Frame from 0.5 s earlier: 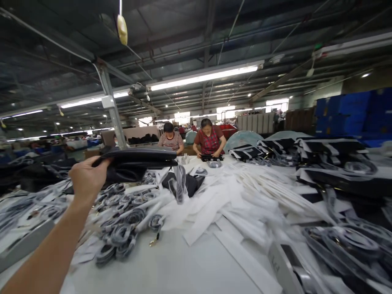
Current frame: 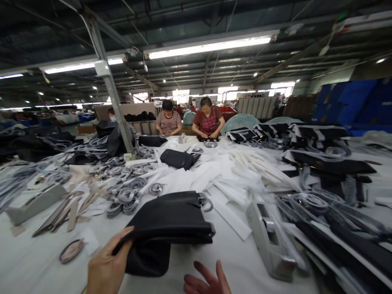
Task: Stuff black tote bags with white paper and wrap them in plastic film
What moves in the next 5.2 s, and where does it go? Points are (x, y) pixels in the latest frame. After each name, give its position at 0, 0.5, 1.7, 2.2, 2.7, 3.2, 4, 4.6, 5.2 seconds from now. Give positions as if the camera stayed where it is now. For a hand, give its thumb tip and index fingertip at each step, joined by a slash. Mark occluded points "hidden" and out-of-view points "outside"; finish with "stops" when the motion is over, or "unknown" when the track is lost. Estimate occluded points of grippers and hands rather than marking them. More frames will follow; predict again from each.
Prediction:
black tote bag with wrapped handles: (167, 225) (193, 255) (185, 286) (194, 277) (192, 263) (192, 271) outside outside outside

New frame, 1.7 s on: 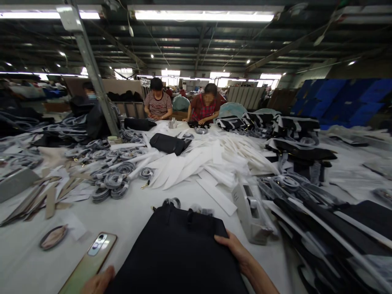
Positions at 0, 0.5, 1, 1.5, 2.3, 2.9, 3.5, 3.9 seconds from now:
black tote bag with wrapped handles: (178, 255) (185, 247) (185, 236) (183, 242) (175, 262) stops
right hand: (215, 234)/(211, 229) (212, 206)/(208, 218) (220, 202)/(213, 196) (213, 208)/(212, 205) (253, 245)/(232, 248) (250, 237)/(224, 238) (235, 214)/(215, 220) outside/(248, 260)

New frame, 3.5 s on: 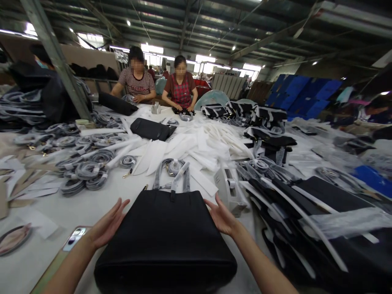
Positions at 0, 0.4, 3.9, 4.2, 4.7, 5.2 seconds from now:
black tote bag with wrapped handles: (167, 241) (164, 241) (167, 179) (167, 179) (167, 199) (167, 227)
white paper roll with plastic film: (119, 154) (119, 154) (114, 139) (88, 100) (113, 126) (184, 193)
right hand: (218, 193)/(200, 199) (233, 283)/(227, 229) unknown

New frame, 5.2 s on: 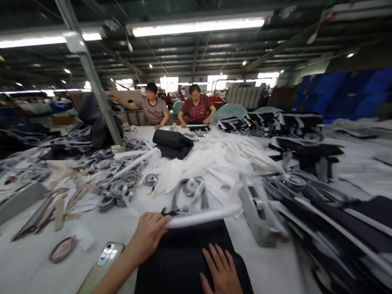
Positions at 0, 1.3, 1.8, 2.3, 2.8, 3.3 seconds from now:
white paper roll with plastic film: (201, 217) (208, 254) (203, 253) (199, 253) (200, 250) (192, 253)
left hand: (162, 228)/(170, 219) (171, 264)/(175, 256) unknown
right hand: (205, 274)/(203, 252) (253, 227)/(255, 229) (305, 244)/(297, 244) (245, 227)/(245, 230) (236, 233)/(240, 238) (234, 231)/(230, 232)

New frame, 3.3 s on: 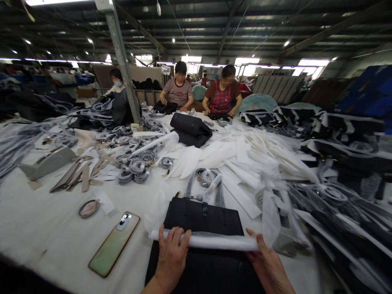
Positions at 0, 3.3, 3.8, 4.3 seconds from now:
white paper roll with plastic film: (208, 241) hidden hidden (200, 234)

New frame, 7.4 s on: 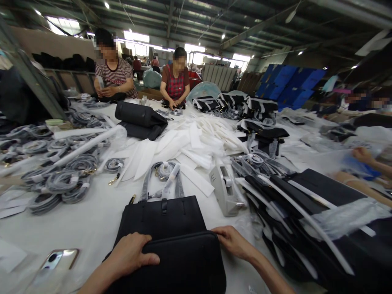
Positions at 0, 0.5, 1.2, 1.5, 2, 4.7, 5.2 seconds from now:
black tote bag with wrapped handles: (168, 247) (166, 251) (163, 252) (161, 251) (162, 250) (168, 233) (174, 244)
left hand: (159, 256)/(149, 248) (159, 251)/(149, 248) (161, 247)/(150, 244) (162, 245)/(149, 244) (161, 245)/(148, 244) (181, 206)/(179, 192) (183, 227)/(182, 212)
right hand: (215, 235)/(210, 243) (219, 225)/(214, 223) (157, 227)/(160, 207) (160, 215)/(160, 199) (158, 208)/(157, 202) unknown

